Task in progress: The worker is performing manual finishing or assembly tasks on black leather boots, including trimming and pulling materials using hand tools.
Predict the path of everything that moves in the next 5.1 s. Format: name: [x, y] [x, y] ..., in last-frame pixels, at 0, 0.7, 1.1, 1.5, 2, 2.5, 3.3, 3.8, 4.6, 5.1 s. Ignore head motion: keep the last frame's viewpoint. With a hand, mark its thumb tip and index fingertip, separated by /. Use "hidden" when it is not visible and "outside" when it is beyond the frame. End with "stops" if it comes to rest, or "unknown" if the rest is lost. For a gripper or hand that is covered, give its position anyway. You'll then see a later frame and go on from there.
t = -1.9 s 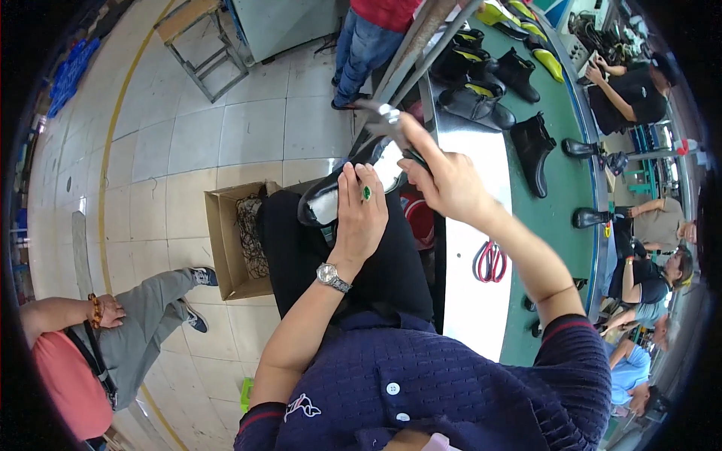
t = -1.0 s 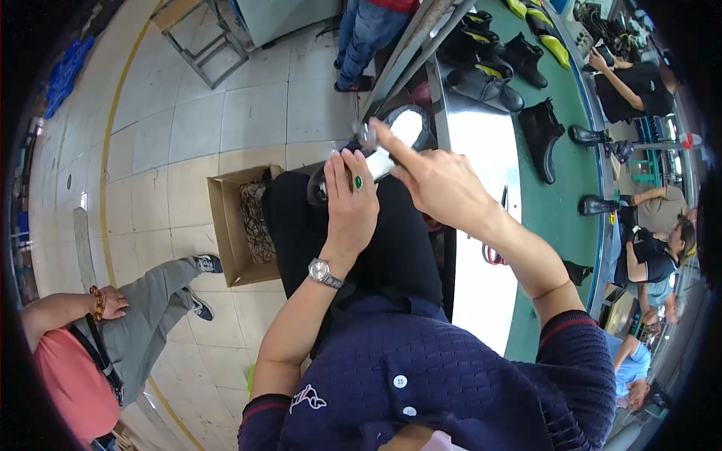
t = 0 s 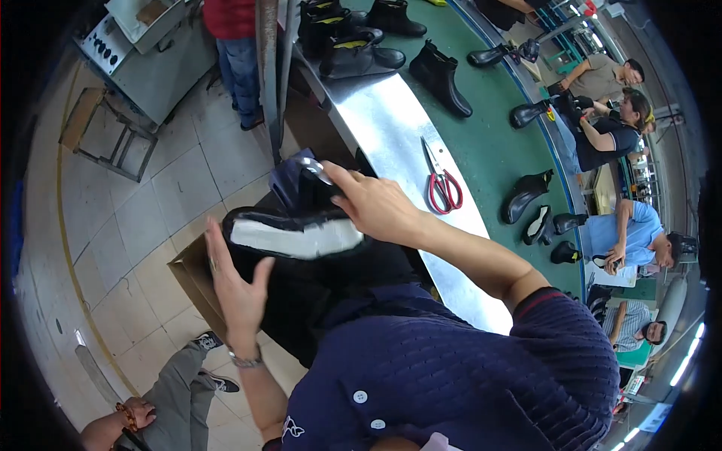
black leather ankle boot: [296, 235] [294, 253] [293, 255] [296, 261] [294, 250] [294, 249] [294, 249] [289, 260] [325, 286] [324, 287]
green-handled lasting pliers: [333, 183] [300, 288] [301, 286] [241, 257] [274, 265] [306, 284] [269, 291] [303, 233] [377, 300] [409, 227]
left hand: [265, 262]/[219, 225] [279, 299]/[261, 282] [260, 266]/[251, 245] [270, 268]/[253, 245] [279, 291]/[254, 254] [263, 287]/[256, 260] [283, 296]/[267, 269] [272, 259]/[263, 237] [312, 280]/[305, 257] [274, 237]/[327, 253]
right hand: [334, 211]/[321, 178] [326, 289]/[280, 275] [329, 296]/[283, 277] [275, 239]/[216, 246] [306, 264]/[255, 255] [329, 267]/[282, 300] [305, 284]/[251, 279] [309, 236]/[296, 222] [341, 293]/[382, 317] [384, 217]/[389, 219]

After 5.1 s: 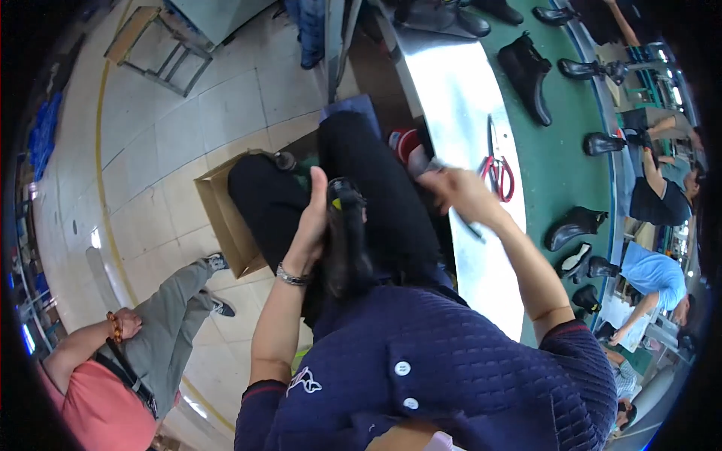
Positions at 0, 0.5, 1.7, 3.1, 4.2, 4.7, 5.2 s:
black leather ankle boot: [346, 237] [389, 165] [571, 198] stops
black leather ankle boot: [440, 17] [440, 17] [440, 17] [356, 167] [353, 219] [340, 222] [340, 232]
green-handled lasting pliers: [453, 201] [480, 143] stops
left hand: [306, 171]/[358, 203] [471, 270]/[457, 231] [420, 158]/[418, 155] [371, 227]/[334, 143] [345, 203]/[339, 183] [345, 280]/[318, 224] [348, 287]/[319, 248]
right hand: [430, 183]/[434, 186] [429, 129]/[405, 83] [527, 107]/[515, 97] [369, 95]/[360, 104] [363, 218]/[385, 202] [372, 267]/[345, 219] [344, 254]/[311, 228]

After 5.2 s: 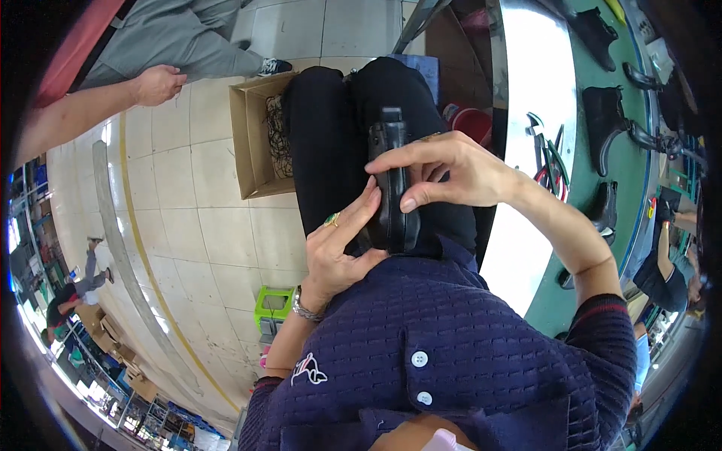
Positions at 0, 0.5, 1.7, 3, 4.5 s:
black leather ankle boot: [391, 183] [333, 146] [377, 130] [376, 123] [373, 131]
green-handled lasting pliers: [546, 149] [546, 149] [538, 143] [415, 46] [533, 110]
left hand: [387, 244]/[374, 190] [304, 146]/[284, 115] [351, 64]/[351, 50] [355, 66]/[354, 49] [360, 137]/[348, 116]
right hand: [405, 207]/[377, 165] [364, 229]/[377, 126] [533, 148]/[526, 131] [439, 74]/[404, 4] [553, 188]/[566, 185]

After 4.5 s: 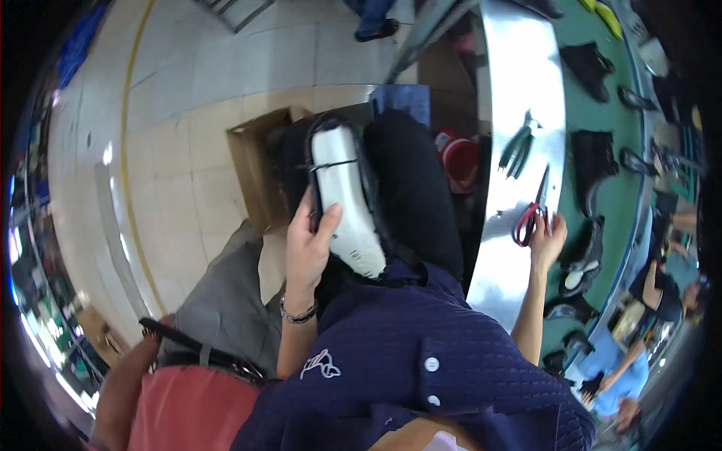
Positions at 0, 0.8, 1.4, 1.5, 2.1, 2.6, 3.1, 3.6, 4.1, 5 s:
black leather ankle boot: [347, 197] [346, 199] [335, 213] [335, 213] [405, 154] [403, 105] [389, 107] [381, 105] stops
green-handled lasting pliers: [519, 144] [519, 144] [519, 144] [519, 144] [513, 123] [488, 152] [451, 123] [450, 104] [451, 83] [436, 145]
red-handled scissors: [534, 210] [389, 246] [535, 190] [539, 197] stops
thin black strap: [335, 163] [335, 163] [178, 295] [148, 243] hidden hidden hidden hidden hidden hidden
left hand: [335, 207]/[325, 180] [329, 189]/[321, 163] [209, 252]/[208, 239] [147, 251]/[138, 231] [431, 159]/[424, 115] [403, 67]/[392, 68] [401, 144]/[375, 66] [401, 138]/[392, 84] [404, 135]/[396, 86] [377, 102]/[364, 66]
right hand: [536, 217]/[550, 212] [408, 258]/[390, 274] [527, 200]/[539, 197] [531, 208]/[546, 205] [505, 125]/[526, 120] [485, 155]/[475, 127] [446, 136]/[434, 97] [471, 124]/[447, 83] [457, 95]/[455, 50] [434, 148]/[420, 116]

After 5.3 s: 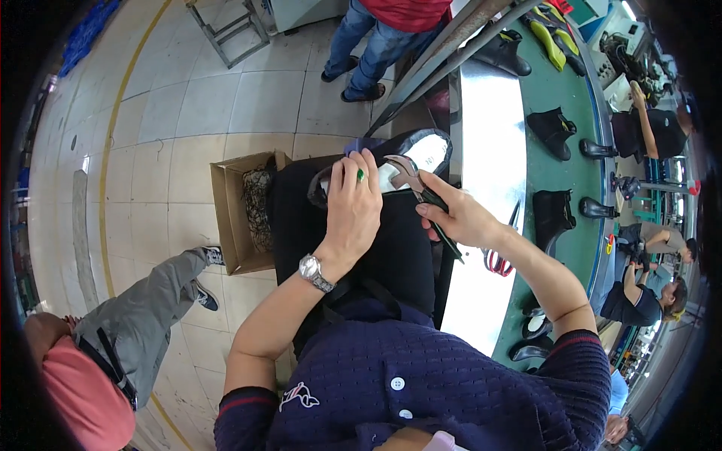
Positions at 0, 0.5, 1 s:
black leather ankle boot: [381, 169] [353, 166] [357, 159]
green-handled lasting pliers: [424, 201] [408, 141] [381, 155]
left hand: [367, 187]/[364, 151] [355, 188]/[358, 156] [346, 193]/[339, 150]
right hand: [423, 209]/[414, 177] [405, 165]/[409, 106] [394, 177]/[384, 120]

